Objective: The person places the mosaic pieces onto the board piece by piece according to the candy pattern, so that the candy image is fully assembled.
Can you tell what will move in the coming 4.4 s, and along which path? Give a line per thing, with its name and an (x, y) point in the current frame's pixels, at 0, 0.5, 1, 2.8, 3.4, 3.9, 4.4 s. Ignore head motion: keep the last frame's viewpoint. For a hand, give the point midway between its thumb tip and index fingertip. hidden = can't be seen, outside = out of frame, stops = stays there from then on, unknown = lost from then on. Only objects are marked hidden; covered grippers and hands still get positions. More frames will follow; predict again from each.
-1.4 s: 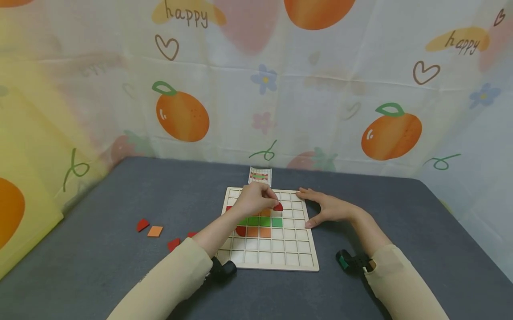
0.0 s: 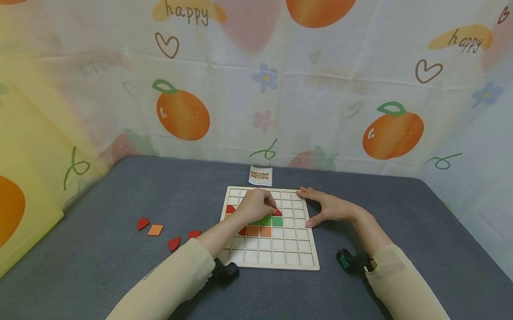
red quarter-circle tile: (194, 235) (194, 235) (194, 235) (194, 235) (197, 234) (202, 228) (216, 217)
left hand: (271, 210) (265, 200) (245, 199) (192, 235) (196, 235) (199, 230) (214, 219)

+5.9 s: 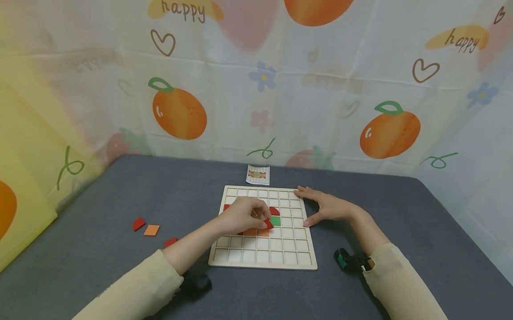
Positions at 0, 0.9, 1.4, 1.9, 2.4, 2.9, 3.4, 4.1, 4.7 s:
red quarter-circle tile: (269, 225) (277, 231) stops
left hand: (264, 223) (272, 229) (271, 229) (271, 228) (271, 229) stops

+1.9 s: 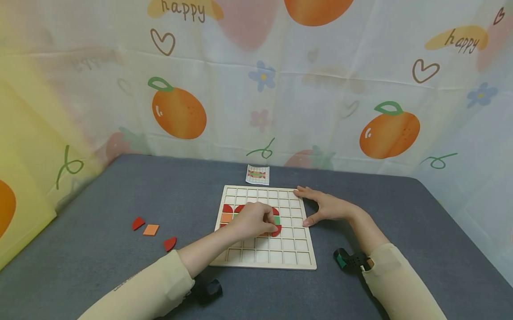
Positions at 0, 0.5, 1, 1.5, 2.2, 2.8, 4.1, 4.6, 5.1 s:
left hand: (271, 228) (271, 229) (271, 231) (271, 231) (270, 232) (269, 233) (270, 230) (253, 212) (185, 203)

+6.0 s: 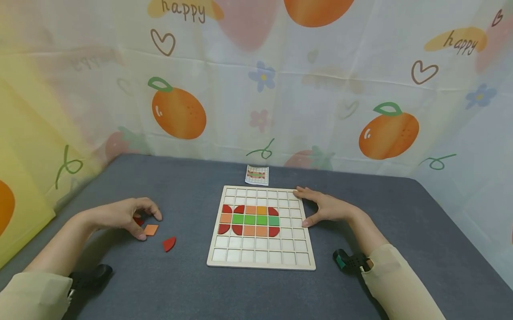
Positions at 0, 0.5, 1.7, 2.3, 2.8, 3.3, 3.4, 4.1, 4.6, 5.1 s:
orange square tile: (151, 230) (152, 227) (203, 207) (259, 213) (285, 219) stops
left hand: (151, 227) (149, 228) (204, 206) (257, 210) (281, 214) (283, 218) (283, 220) (283, 220) (278, 213) (244, 201)

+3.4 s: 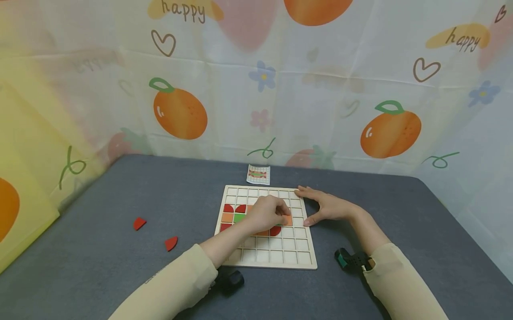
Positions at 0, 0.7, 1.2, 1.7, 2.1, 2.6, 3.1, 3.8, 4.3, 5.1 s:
red quarter-circle tile: (139, 223) (139, 223) (139, 223) (139, 223) (139, 223) (139, 223) (139, 223) (138, 222) (141, 216) (172, 198)
left hand: (284, 219) (285, 219) (279, 212) (246, 201) (208, 205) (146, 211) (136, 220) (136, 222) (142, 218) (173, 201)

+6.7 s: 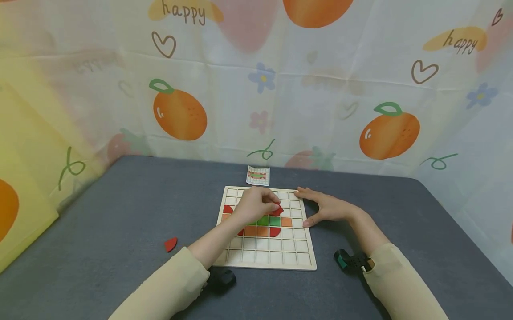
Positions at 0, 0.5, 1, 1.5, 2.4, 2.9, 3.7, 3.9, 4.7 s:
left hand: (275, 205) (281, 206) (284, 207) (283, 209) (276, 209) (222, 216) (166, 242) (166, 243) (167, 238)

